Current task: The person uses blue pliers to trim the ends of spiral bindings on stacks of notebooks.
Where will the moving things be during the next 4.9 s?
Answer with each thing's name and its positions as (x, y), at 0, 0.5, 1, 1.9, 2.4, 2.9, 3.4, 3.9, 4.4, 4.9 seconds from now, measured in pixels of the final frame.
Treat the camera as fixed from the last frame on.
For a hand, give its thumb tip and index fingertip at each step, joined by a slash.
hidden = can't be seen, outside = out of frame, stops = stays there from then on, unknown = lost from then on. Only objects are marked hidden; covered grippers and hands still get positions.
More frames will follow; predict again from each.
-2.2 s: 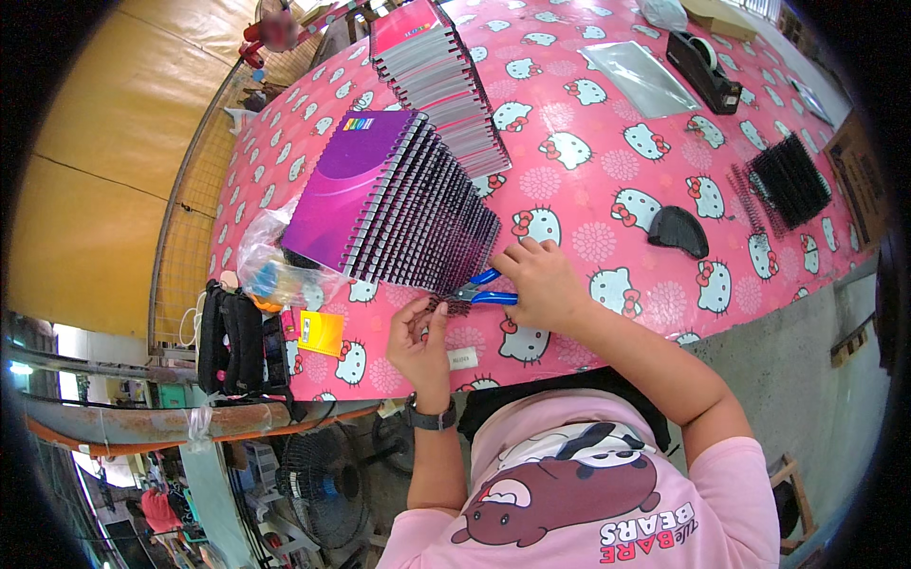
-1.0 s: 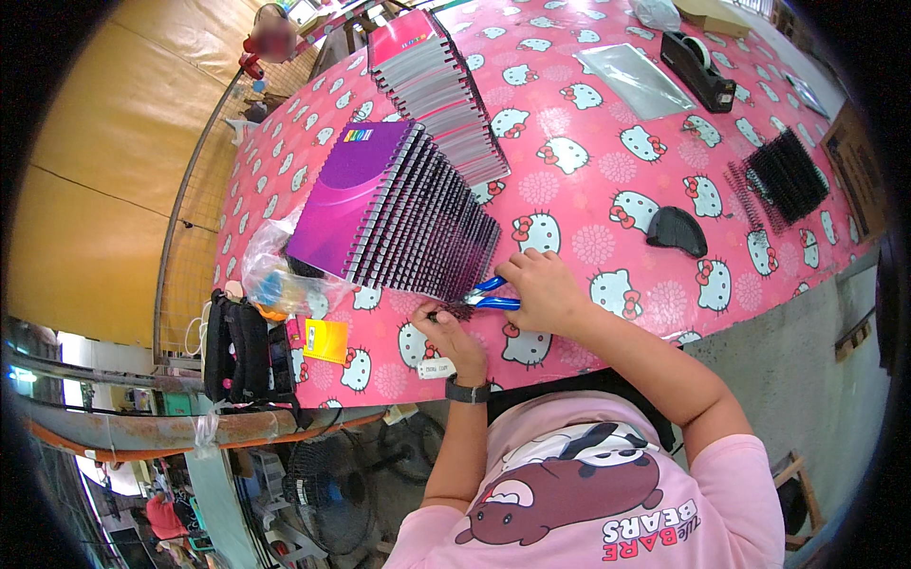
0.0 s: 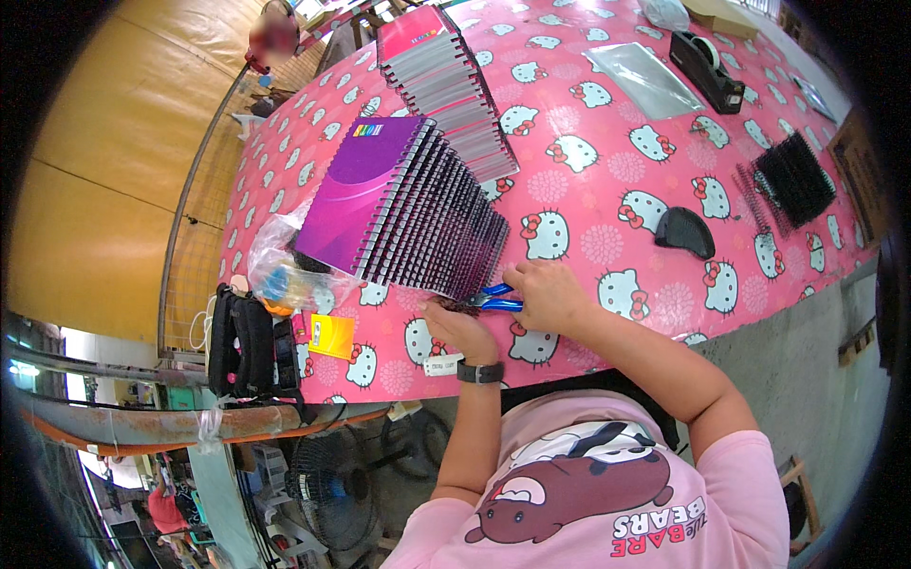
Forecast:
blue-handled pliers: (491, 299) (492, 298) (491, 303) (497, 299) (494, 299) (557, 293) (549, 294) (502, 294) stops
black spiral coil offcuts: (447, 304) (444, 304) (443, 304) (440, 302) (437, 303) (396, 316) hidden hidden hidden hidden
left hand: (418, 302)/(446, 305) (414, 299)/(442, 307) (411, 299)/(440, 303) (410, 300)/(436, 292) (409, 300)/(436, 291) (383, 301)/(391, 304) (292, 266)/(287, 260) (472, 316)/(459, 307) stops
right hand: (518, 312)/(515, 284) (520, 311)/(514, 278) (520, 319)/(514, 286) (526, 316)/(520, 285) (523, 311)/(519, 282) (567, 301)/(568, 277) (560, 304)/(564, 280) (527, 311)/(523, 277) (521, 313)/(517, 282) (525, 304)/(518, 277)

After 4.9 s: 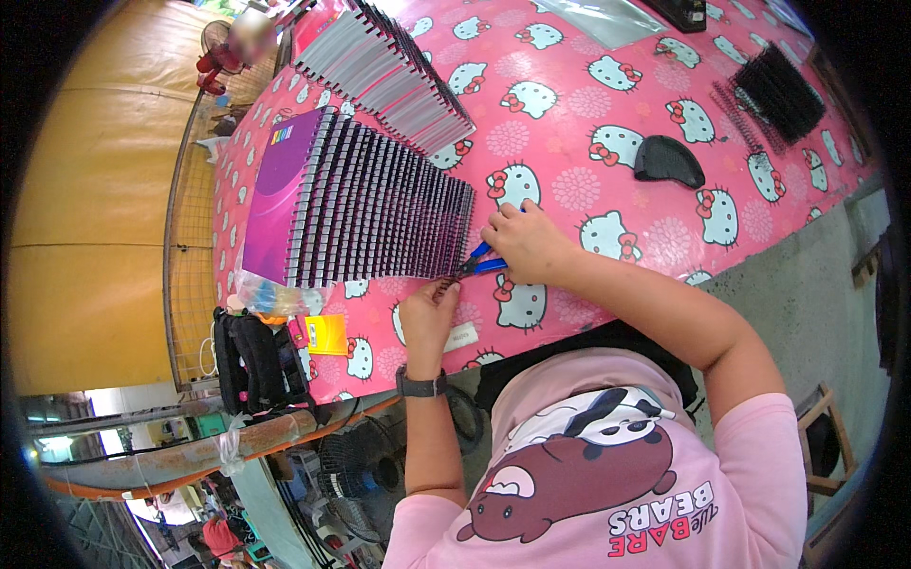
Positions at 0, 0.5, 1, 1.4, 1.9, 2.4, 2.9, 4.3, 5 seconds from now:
blue-handled pliers: (478, 262) (479, 262) (480, 262) (479, 263) (518, 257) (561, 251) (395, 281) (389, 289) (394, 289)
black spiral coil offcuts: (443, 287) (442, 289) (444, 287) (448, 287) (382, 291) hidden hidden hidden hidden
left hand: (455, 285)/(447, 282) (454, 286)/(446, 281) (455, 286)/(447, 281) (459, 285)/(450, 280) (390, 283)/(385, 282) (223, 174)/(202, 152) (343, 204)/(286, 125) stops
right hand: (509, 266)/(497, 239) (508, 260)/(498, 238) (511, 263)/(500, 239) (506, 259)/(496, 238) (539, 266)/(536, 246) (556, 269)/(535, 256) (422, 308)/(363, 262) (416, 312)/(368, 273) (425, 313)/(380, 279)

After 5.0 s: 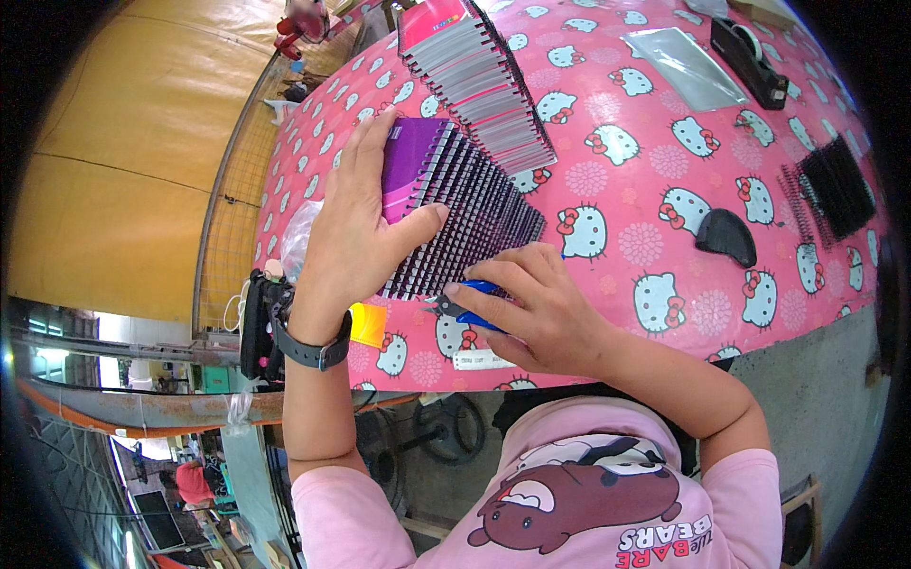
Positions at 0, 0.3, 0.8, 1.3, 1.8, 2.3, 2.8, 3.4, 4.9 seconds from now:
blue-handled pliers: (464, 306) (464, 304) (473, 309) (483, 318) (478, 296) (502, 320) (535, 317) (484, 297) (499, 302)
left hand: (436, 211)/(388, 113) (436, 211)/(386, 113) (433, 210)/(384, 114) (436, 212)/(382, 113) (435, 211)/(381, 113) (435, 207)/(380, 112) (445, 71)/(426, 41) (468, 121)/(468, 142) (468, 117)/(468, 143)
right hand: (485, 334)/(455, 294) (488, 329)/(458, 297) (488, 335)/(459, 299) (487, 320)/(464, 308) (494, 320)/(469, 287) (508, 307)/(482, 306) (536, 329)/(522, 310) (500, 326)/(476, 289) (512, 326)/(487, 288)

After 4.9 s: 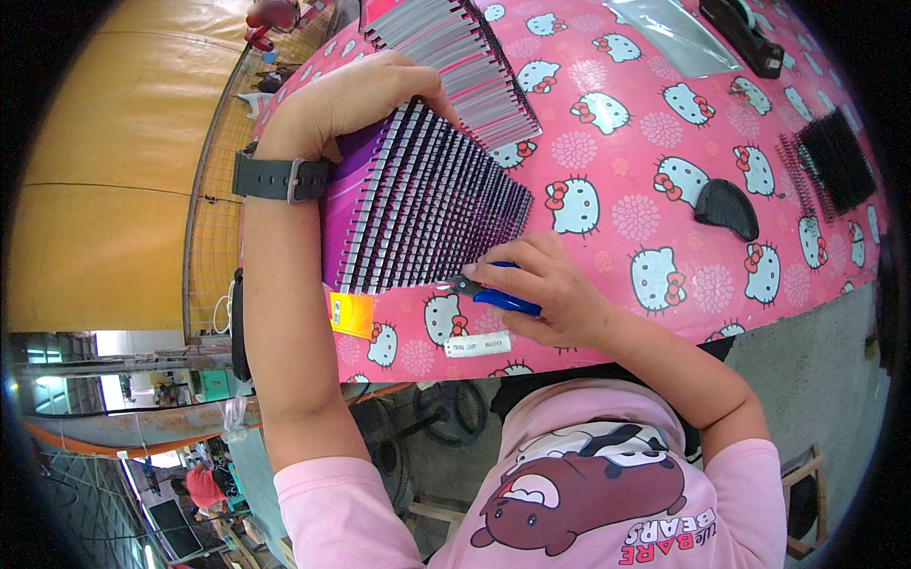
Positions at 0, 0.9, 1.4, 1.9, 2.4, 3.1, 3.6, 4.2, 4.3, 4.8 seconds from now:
blue-handled pliers: (487, 289) (493, 297) (495, 290) (493, 288) (498, 295) (510, 295) (522, 300) (505, 283) stops
right hand: (503, 313)/(473, 276) (503, 319)/(478, 296) (508, 318)/(482, 290) (503, 310)/(479, 282) (504, 309)/(486, 292) (507, 300)/(489, 293) (520, 325)/(510, 280) (532, 306)/(506, 256) stops

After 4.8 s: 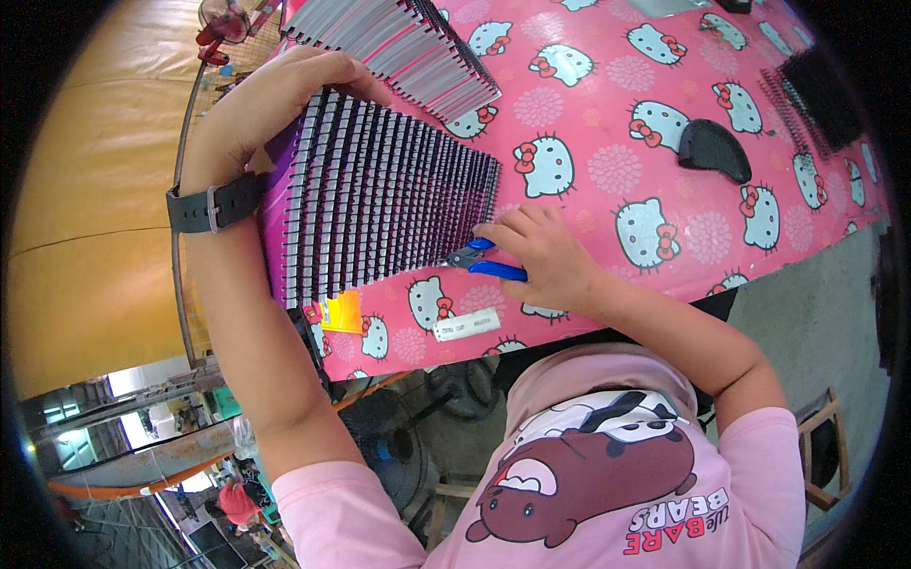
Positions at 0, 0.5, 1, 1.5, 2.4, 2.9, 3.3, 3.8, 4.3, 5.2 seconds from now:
blue-handled pliers: (483, 259) (491, 266) (484, 262) (488, 265) (488, 258) (489, 258) (498, 265) (497, 259) (508, 260) (508, 259)
right hand: (509, 277)/(484, 232) (502, 291)/(487, 264) (503, 273)/(486, 233) (508, 273)/(496, 241) (506, 268)/(491, 235) (510, 273)/(496, 240) (514, 295)/(511, 275) (519, 273)/(507, 243) (521, 282)/(518, 250) (513, 282)/(515, 269)

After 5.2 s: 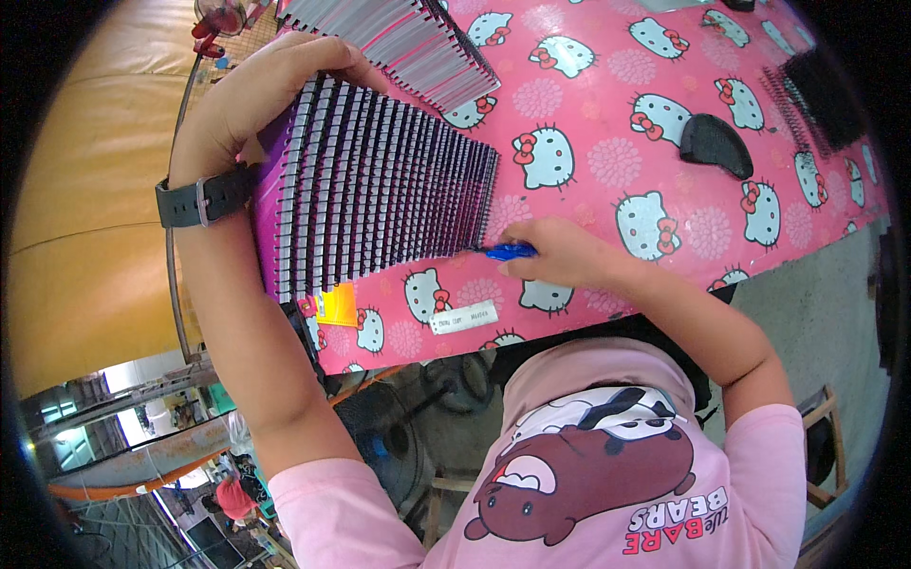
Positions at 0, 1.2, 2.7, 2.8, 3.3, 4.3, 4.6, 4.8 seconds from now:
blue-handled pliers: (505, 252) (507, 250) (509, 246) (510, 245) (498, 243) (500, 244) (500, 246) (525, 234)
right hand: (510, 275)/(513, 261) (528, 268)/(508, 236) (527, 267)/(505, 232) (528, 268)/(506, 233) (512, 253)/(515, 241) (517, 256)/(515, 232) (509, 260)/(508, 236) (500, 237)/(514, 245)

